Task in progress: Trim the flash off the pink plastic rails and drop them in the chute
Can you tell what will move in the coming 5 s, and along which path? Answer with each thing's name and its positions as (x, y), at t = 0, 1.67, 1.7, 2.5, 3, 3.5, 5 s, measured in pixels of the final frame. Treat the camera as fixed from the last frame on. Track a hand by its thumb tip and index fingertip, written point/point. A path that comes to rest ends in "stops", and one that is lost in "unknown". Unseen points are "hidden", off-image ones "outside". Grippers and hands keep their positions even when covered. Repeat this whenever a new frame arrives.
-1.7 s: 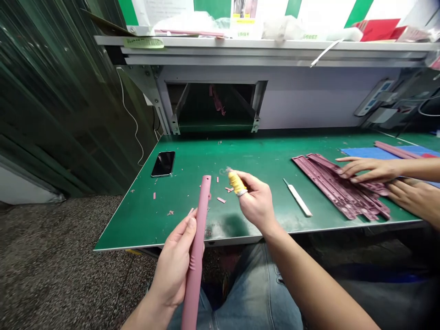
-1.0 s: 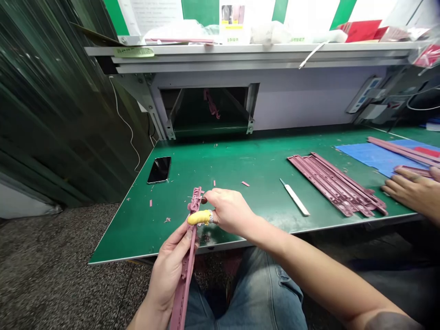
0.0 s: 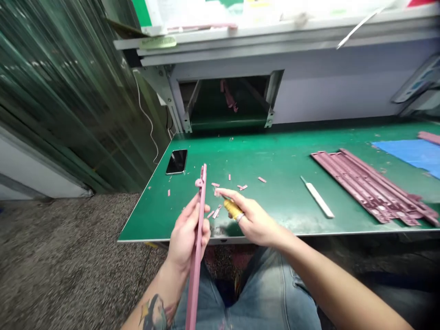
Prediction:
pink plastic rail: (197, 249) (176, 227) (168, 219) (137, 214) (109, 210) (157, 207) (117, 275)
red-handled trimming knife: (226, 199) (224, 243) (220, 254) (215, 243) (233, 240) (242, 241) (229, 237)
left hand: (201, 205)/(202, 194) (162, 202)/(166, 185) (156, 202)/(158, 183) unknown
right hand: (234, 209)/(218, 192) (226, 251)/(210, 234) (223, 259)/(208, 245) (223, 247)/(213, 247) (207, 253)/(209, 254) (211, 252)/(208, 248) (233, 234)/(231, 237)

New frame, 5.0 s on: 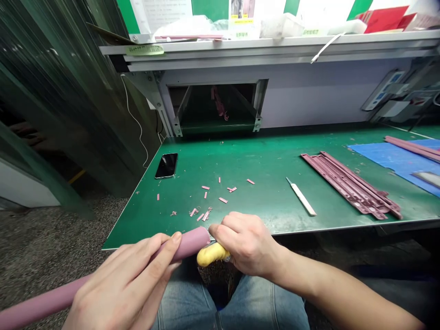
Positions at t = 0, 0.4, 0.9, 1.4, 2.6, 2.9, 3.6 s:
pink plastic rail: (96, 284) (166, 267) (177, 259) (181, 232) (185, 209) (180, 216) (198, 216)
red-handled trimming knife: (214, 239) (213, 234) (227, 222) (238, 211) hidden hidden (199, 260)
left hand: (161, 273)/(175, 245) (176, 274)/(181, 243) (191, 261)/(188, 227) (182, 225)/(183, 214) (174, 200)/(188, 190) (172, 203)/(182, 193) (199, 207)/(195, 193)
right hand: (217, 236)/(217, 240) (214, 229)/(218, 235) (206, 230)/(207, 235) (224, 229)/(221, 225) (188, 285)/(201, 278) (202, 316)/outside (206, 270)/(195, 254)

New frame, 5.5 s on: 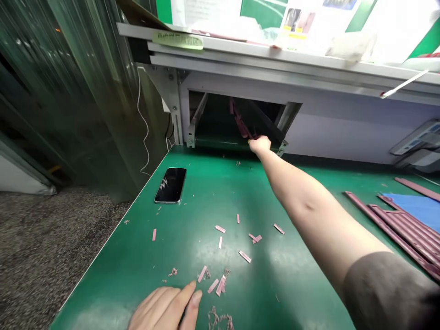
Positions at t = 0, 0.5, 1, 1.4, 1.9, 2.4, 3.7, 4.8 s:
pink plastic rail: hidden (268, 254) outside outside outside hidden outside outside
red-handled trimming knife: hidden (387, 310) outside (292, 287) (289, 311) outside outside (294, 322)

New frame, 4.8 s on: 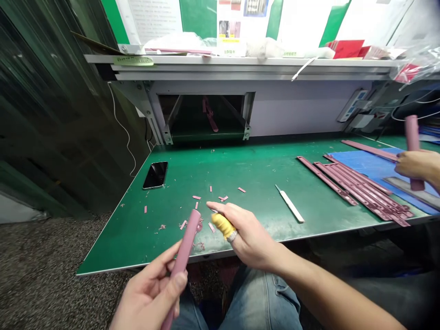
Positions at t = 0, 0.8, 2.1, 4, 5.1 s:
pink plastic rail: (179, 273) (185, 283) (187, 275) (169, 273) hidden
red-handled trimming knife: (217, 214) (203, 242) (209, 206) (198, 232) (192, 264)
left hand: (185, 261)/(185, 243) (190, 243)/(192, 232) (194, 240)/(194, 225) (173, 229)/(179, 216) unknown
right hand: (221, 226)/(208, 213) (206, 244)/(212, 247) (197, 225)/(210, 211) (203, 242)/(198, 239) (201, 267)/(195, 269)

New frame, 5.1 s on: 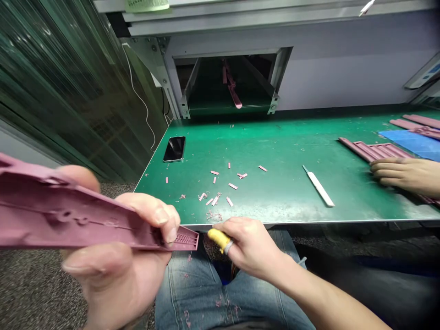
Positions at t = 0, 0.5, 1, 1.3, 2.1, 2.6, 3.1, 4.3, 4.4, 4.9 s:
pink plastic rail: hidden hidden (163, 196) (164, 220) (137, 217) (179, 251) (185, 243) hidden hidden hidden
pink plastic rail: (234, 93) (234, 93) (234, 93) (234, 93) (234, 93) (234, 93) (234, 93) (226, 81) (228, 90) (214, 208)
red-handled trimming knife: (212, 231) (228, 232) (244, 222) (239, 212) (228, 228) (229, 220) hidden (244, 115) (243, 120) (247, 146)
right hand: (220, 235)/(214, 236) (206, 238)/(207, 227) (214, 232)/(215, 232) (239, 218)/(229, 220) (229, 224)/(235, 232) (227, 214)/(230, 219) (233, 209)/(229, 215) (232, 102)/(233, 106) (233, 105)/(232, 110) (231, 221)/(233, 207)

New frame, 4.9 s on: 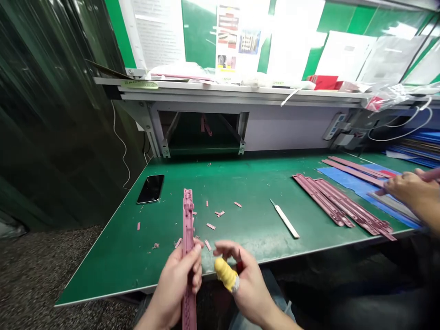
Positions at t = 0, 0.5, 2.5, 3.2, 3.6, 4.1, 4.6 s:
pink plastic rail: (188, 261) (187, 277) (171, 290) (165, 281) (162, 277) (176, 288) (191, 283)
red-handled trimming knife: (221, 187) (230, 231) (212, 235) (201, 248) (198, 253) (194, 261) (219, 205)
left hand: (202, 243)/(202, 242) (184, 269)/(198, 267) (173, 269)/(176, 259) unknown
right hand: (207, 272)/(210, 252) (222, 238)/(220, 221) (215, 249)/(201, 239) (196, 259)/(206, 259) outside (199, 267)/(193, 257) (223, 217)/(217, 207)

